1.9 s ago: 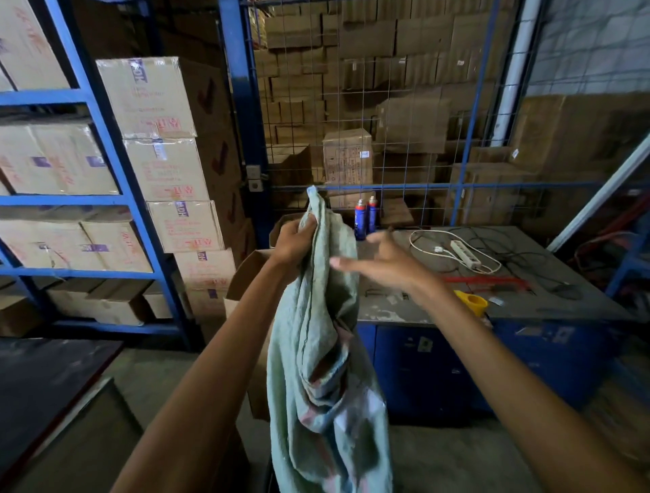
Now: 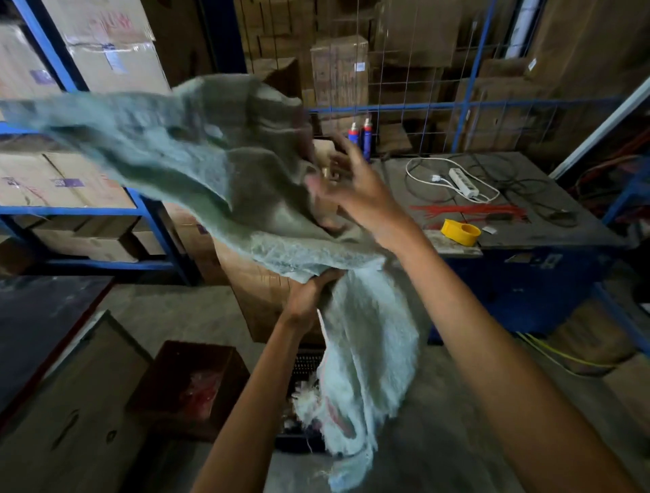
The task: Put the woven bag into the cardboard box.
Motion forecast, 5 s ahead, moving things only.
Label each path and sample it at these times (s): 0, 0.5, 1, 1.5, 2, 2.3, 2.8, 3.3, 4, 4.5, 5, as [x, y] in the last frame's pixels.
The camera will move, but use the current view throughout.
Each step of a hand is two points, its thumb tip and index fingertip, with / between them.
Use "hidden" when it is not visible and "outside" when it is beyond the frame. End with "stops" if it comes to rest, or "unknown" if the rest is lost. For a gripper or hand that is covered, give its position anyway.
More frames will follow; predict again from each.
pale green woven bag: [289, 234] [297, 258] [303, 281] [342, 301] [319, 297] [279, 288] [261, 262] [281, 270] [88, 369] [49, 377] [139, 354]

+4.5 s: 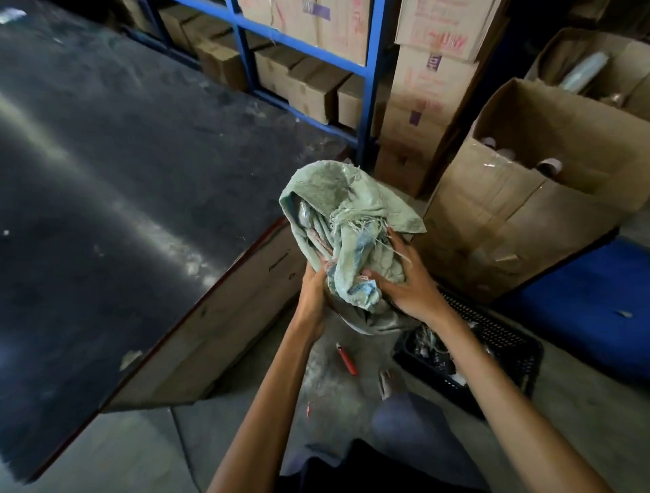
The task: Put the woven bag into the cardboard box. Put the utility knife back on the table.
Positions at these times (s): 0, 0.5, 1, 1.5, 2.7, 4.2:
pale green woven bag: [348, 244] [374, 243] [354, 253] [353, 260] hidden [315, 292]
red utility knife: [346, 360] [346, 360] [346, 360] [346, 360] [346, 360] [275, 348]
left hand: [341, 253]/[336, 251] [370, 251]/[365, 245] [354, 261]/[342, 262] [354, 280]/[345, 274] [308, 401]/[291, 404] [234, 420]/[205, 406]
right hand: [362, 270]/[382, 222] [382, 251]/[393, 231] [360, 256]/[365, 251] [369, 274]/[372, 272] [339, 368]/[347, 353] [270, 353]/[273, 346]

